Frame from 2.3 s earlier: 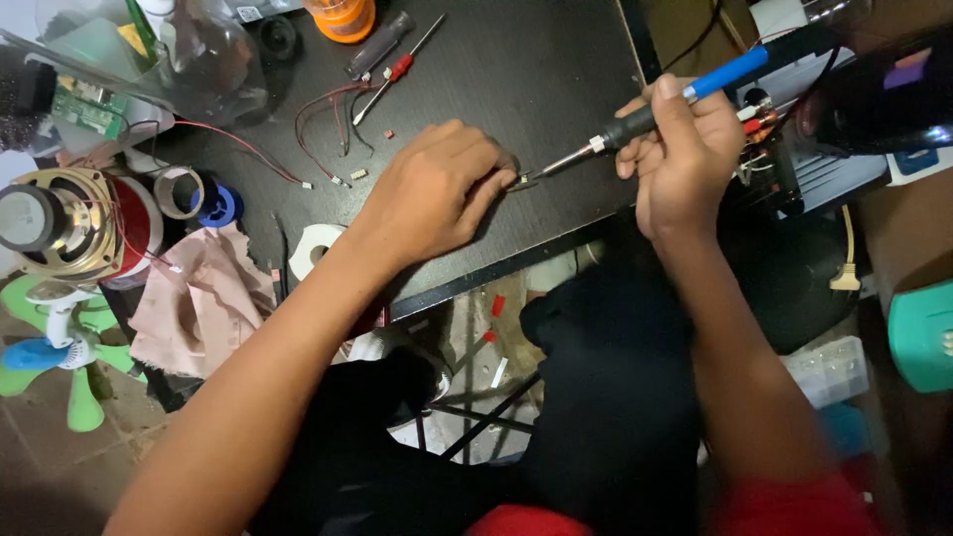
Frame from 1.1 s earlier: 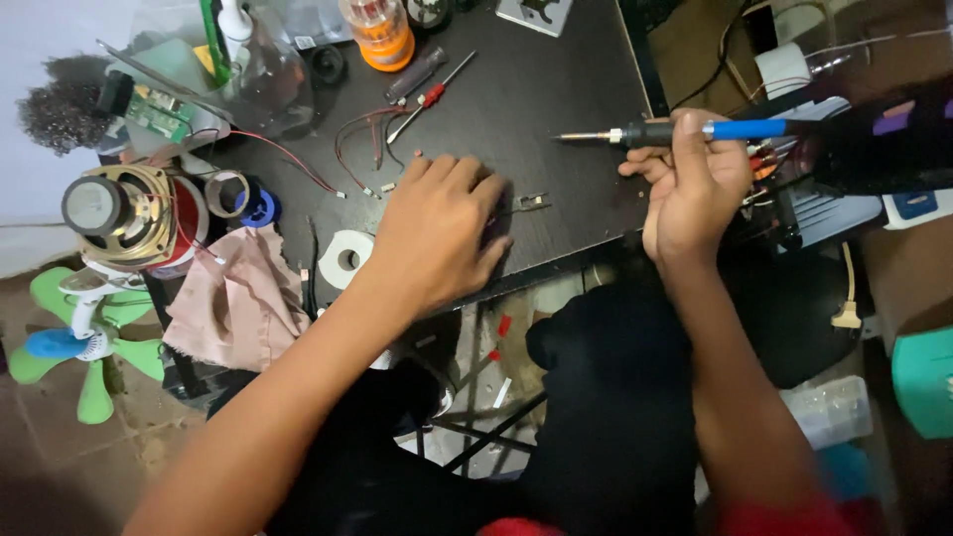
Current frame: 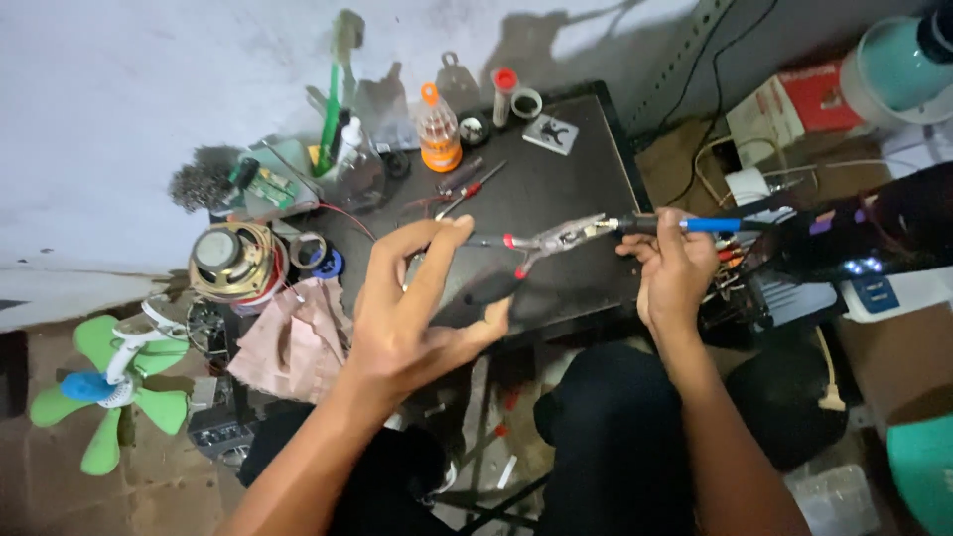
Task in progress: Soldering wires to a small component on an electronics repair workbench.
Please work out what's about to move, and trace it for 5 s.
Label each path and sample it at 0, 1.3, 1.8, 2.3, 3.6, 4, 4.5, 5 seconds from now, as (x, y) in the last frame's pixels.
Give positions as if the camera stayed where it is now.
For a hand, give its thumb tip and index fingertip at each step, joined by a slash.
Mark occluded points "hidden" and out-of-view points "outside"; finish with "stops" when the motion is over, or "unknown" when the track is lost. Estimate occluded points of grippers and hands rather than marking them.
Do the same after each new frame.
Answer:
black and red handled pliers: (529, 247) (493, 250) (499, 249) (534, 286) hidden hidden (548, 274) (558, 274)
small electronic component: (590, 229) (527, 198) (536, 198) (554, 269) hidden hidden (552, 269) (559, 268)
left hand: (505, 281)/(466, 224) (498, 307)/(439, 222) (502, 317)/(456, 229) (514, 332)/(497, 271) (550, 268)/(543, 260) (545, 264)/(544, 257) (537, 254)/(536, 250) (549, 290)/(550, 272)

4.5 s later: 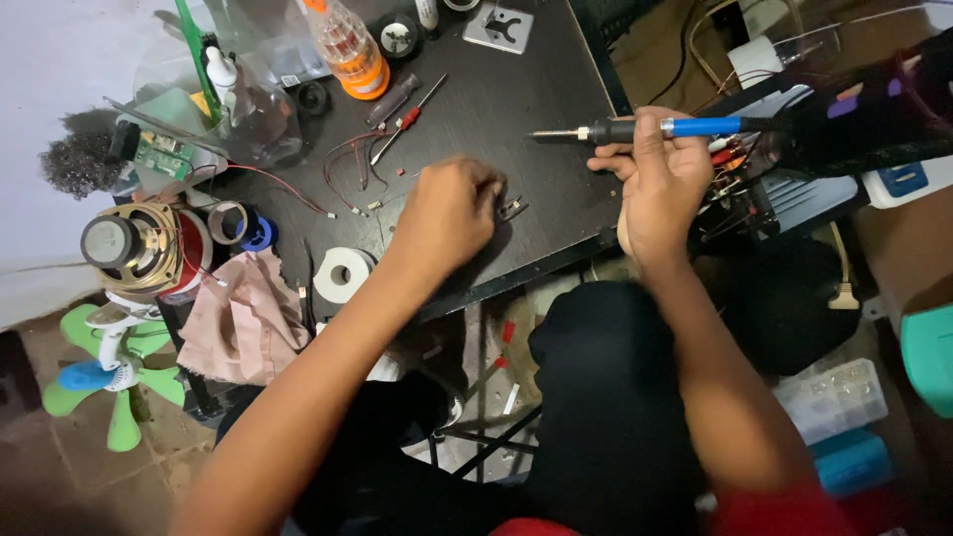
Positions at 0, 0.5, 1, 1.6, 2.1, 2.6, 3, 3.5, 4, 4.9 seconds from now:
black and red handled pliers: (500, 217) (508, 217) (508, 218) (508, 219) (489, 227) (483, 229) (484, 227) (485, 226) (494, 220) (501, 458)
left hand: (494, 189)/(494, 184) (511, 231)/(510, 210) (502, 227)/(515, 210) (503, 224)/(509, 203) (485, 251)/(481, 219) (467, 280)/(451, 215) (469, 281)/(455, 211) (457, 224)/(466, 217) (491, 299)/(464, 188) (484, 446)/(446, 402)

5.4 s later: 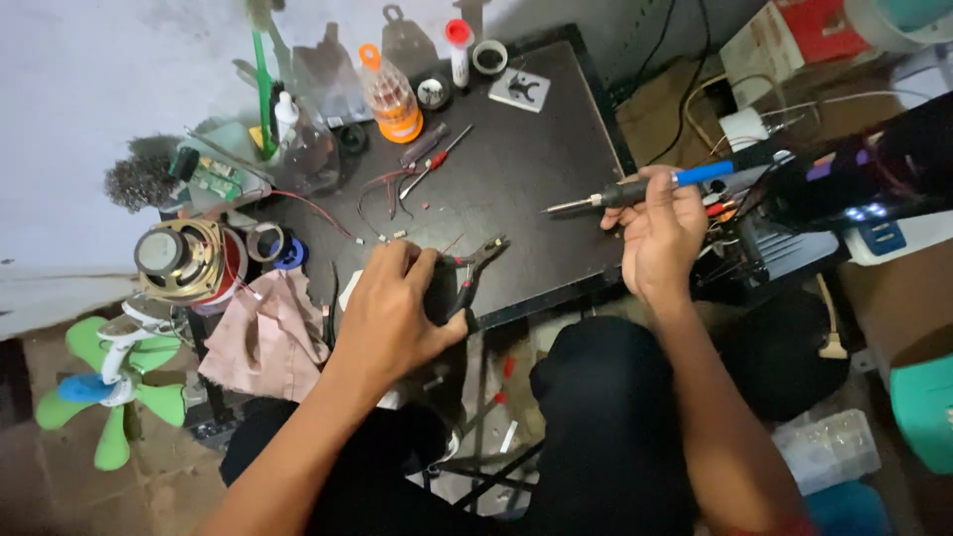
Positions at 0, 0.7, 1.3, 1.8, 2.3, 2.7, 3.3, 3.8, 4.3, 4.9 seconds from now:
blue and black soldering iron: (634, 191) (603, 205) (600, 204) (600, 204) (617, 192) (629, 188) stops
black and red handled pliers: (474, 264) (482, 268) (483, 267) (484, 266) (483, 261) (502, 249) (503, 248) (504, 248) (488, 256) (489, 256)
small electronic component: (496, 243) (510, 246) (509, 247) (509, 246) (510, 240) stops
left hand: (469, 308)/(434, 259) (479, 312)/(449, 258) (478, 314)/(449, 259) (476, 314)/(449, 260) (473, 304)/(451, 250) (484, 270)/(497, 249) (494, 252)/(511, 239) (498, 251)/(506, 228) (466, 312)/(454, 246) (470, 208)/(477, 195)
right hand: (667, 174)/(645, 172) (618, 183)/(609, 184) (616, 183)/(607, 184) (615, 183)/(607, 184) (640, 175)/(630, 175) (655, 173)/(641, 170) (670, 173)/(654, 170) (669, 174)/(655, 169) (671, 173)/(655, 170) (666, 173)/(644, 171)

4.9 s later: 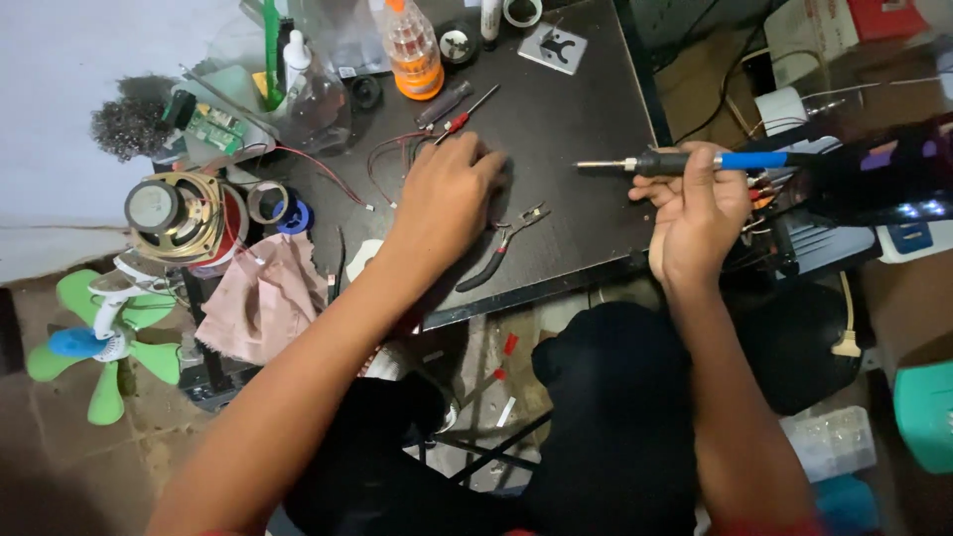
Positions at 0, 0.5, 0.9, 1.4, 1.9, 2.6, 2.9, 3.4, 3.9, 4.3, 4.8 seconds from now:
blue and black soldering iron: (675, 164) (663, 166) (651, 169) (646, 163) (654, 163) (643, 169) (640, 169) stops
short piece of solder wire: hidden hidden hidden hidden (514, 185) (533, 193) (530, 194) (526, 199) stops
left hand: (491, 178)/(499, 164) (511, 208)/(507, 203) (520, 206)/(514, 206) (518, 190)/(527, 181) (492, 183)/(502, 179) (514, 178)/(522, 189) (518, 182)/(521, 190) (507, 192)/(507, 201) stops
right hand: (712, 151)/(685, 148) (691, 143)/(675, 147) (676, 146)/(662, 151) (667, 139)/(651, 148) (679, 139)/(662, 144) (661, 141)/(648, 147) (654, 144)/(644, 151) stops

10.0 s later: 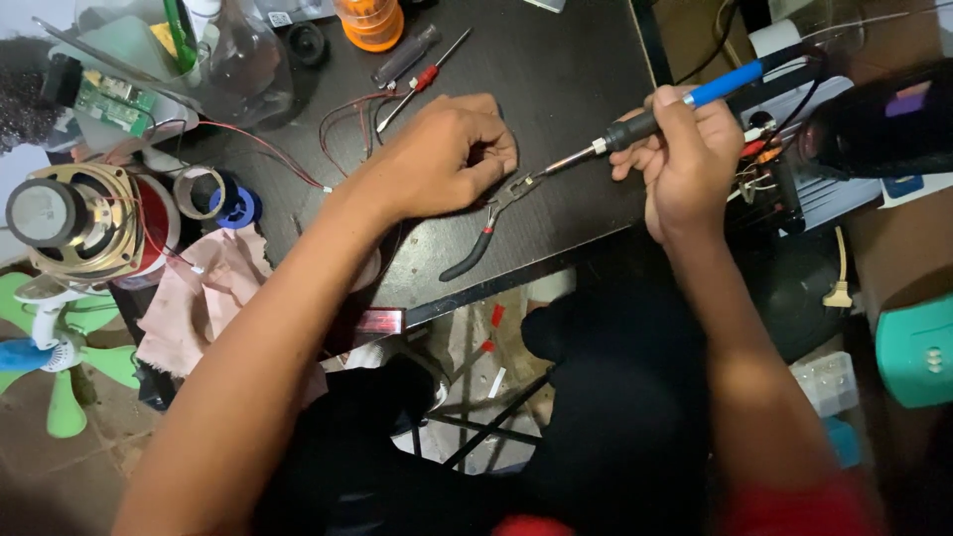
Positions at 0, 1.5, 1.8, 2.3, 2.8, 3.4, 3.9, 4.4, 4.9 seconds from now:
blue and black soldering iron: (642, 125) (636, 125) (647, 123) (651, 121) (667, 116) (669, 107) stops
short piece of solder wire: (518, 173) (518, 172) (517, 169) hidden hidden hidden (492, 135) (492, 135) hidden
left hand: (504, 160)/(505, 173) (507, 159)/(505, 171) (497, 154)/(505, 169) (498, 130)/(499, 133) (484, 136)/(495, 118) (444, 156)/(440, 147) (462, 181)/(462, 166) (456, 183)/(442, 161) (433, 138)/(417, 131)
right hand: (662, 94)/(646, 106) (654, 92)/(640, 105) (673, 92)/(654, 103) (676, 90)/(656, 103) (693, 87)/(674, 97) (708, 86)/(685, 88) stops

